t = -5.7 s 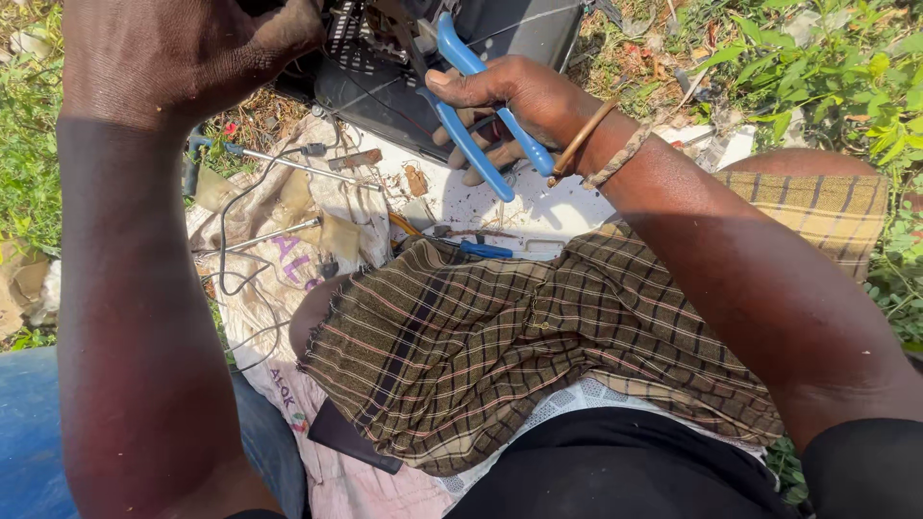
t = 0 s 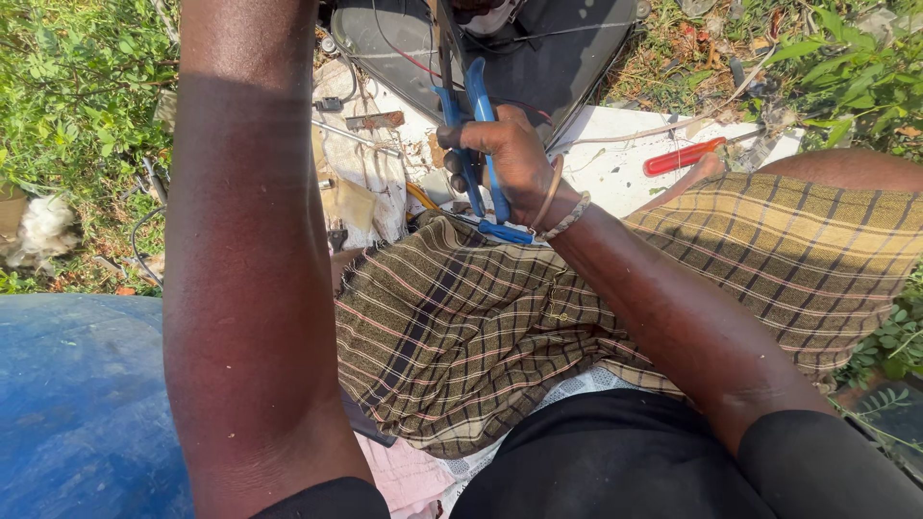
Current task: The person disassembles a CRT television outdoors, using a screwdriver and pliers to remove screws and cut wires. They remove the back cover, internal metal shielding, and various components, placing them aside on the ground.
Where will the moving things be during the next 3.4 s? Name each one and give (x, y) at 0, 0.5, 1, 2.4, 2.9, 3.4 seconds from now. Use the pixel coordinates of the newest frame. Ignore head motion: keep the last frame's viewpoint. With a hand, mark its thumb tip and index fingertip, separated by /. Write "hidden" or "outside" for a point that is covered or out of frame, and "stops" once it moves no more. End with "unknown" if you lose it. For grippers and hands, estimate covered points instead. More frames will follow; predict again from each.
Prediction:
blue-handled metal snips: (461, 101) (501, 203) (568, 167) (617, 31) (639, 25) outside
right hand: (453, 136)/(442, 140) (501, 260)/(494, 240) (562, 214)/(561, 187) (624, 112)/(684, 12) (637, 105)/(699, 14) outside

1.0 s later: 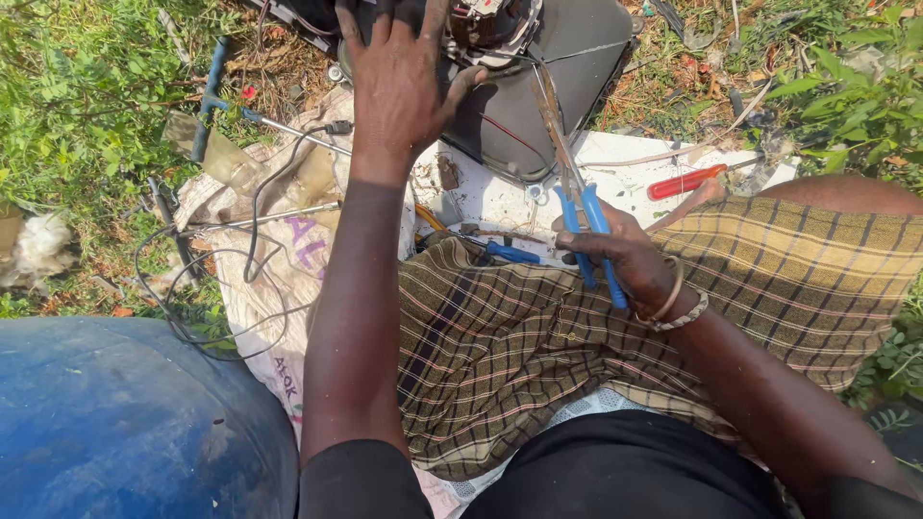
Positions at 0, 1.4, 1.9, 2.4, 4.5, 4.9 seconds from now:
blue-handled metal snips: (574, 190) (622, 62) (641, 55) outside (718, 64) (617, 249)
black plastic TV casing: (296, 17) (296, 17) outside outside (207, 19) hidden
thin red wire: (498, 127) (498, 127) (498, 127) (498, 127) hidden (368, 114)
left hand: (478, 65)/outside outside unknown
right hand: (569, 236)/(566, 209) (628, 138)/(686, 46) (638, 131)/(698, 47) (686, 16)/outside (687, 138)/(699, 72) (638, 297)/(608, 259)

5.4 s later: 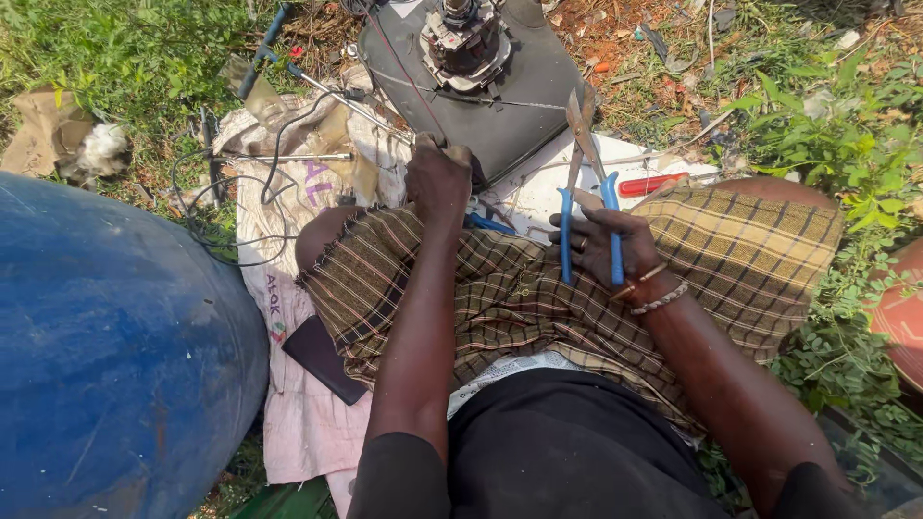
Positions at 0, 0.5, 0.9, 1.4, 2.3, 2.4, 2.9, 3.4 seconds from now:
blue-handled metal snips: (588, 180) (573, 187) (609, 195) (593, 200) (567, 245) (568, 245) (595, 229) (581, 242)
left hand: (458, 149)/(437, 148) (415, 105)/(431, 132) (393, 163)/(386, 160) (494, 182)/(494, 180) (515, 181)/(515, 183) (519, 181)/(517, 184) (482, 196)/(492, 202) (521, 198)/(530, 224)
right hand: (594, 211)/(566, 204) (574, 215)/(546, 214) (609, 199)/(581, 193) (593, 215)/(563, 210) (555, 278)/(556, 247) (556, 283)/(558, 249) (594, 264)/(574, 237) (576, 290)/(573, 250)

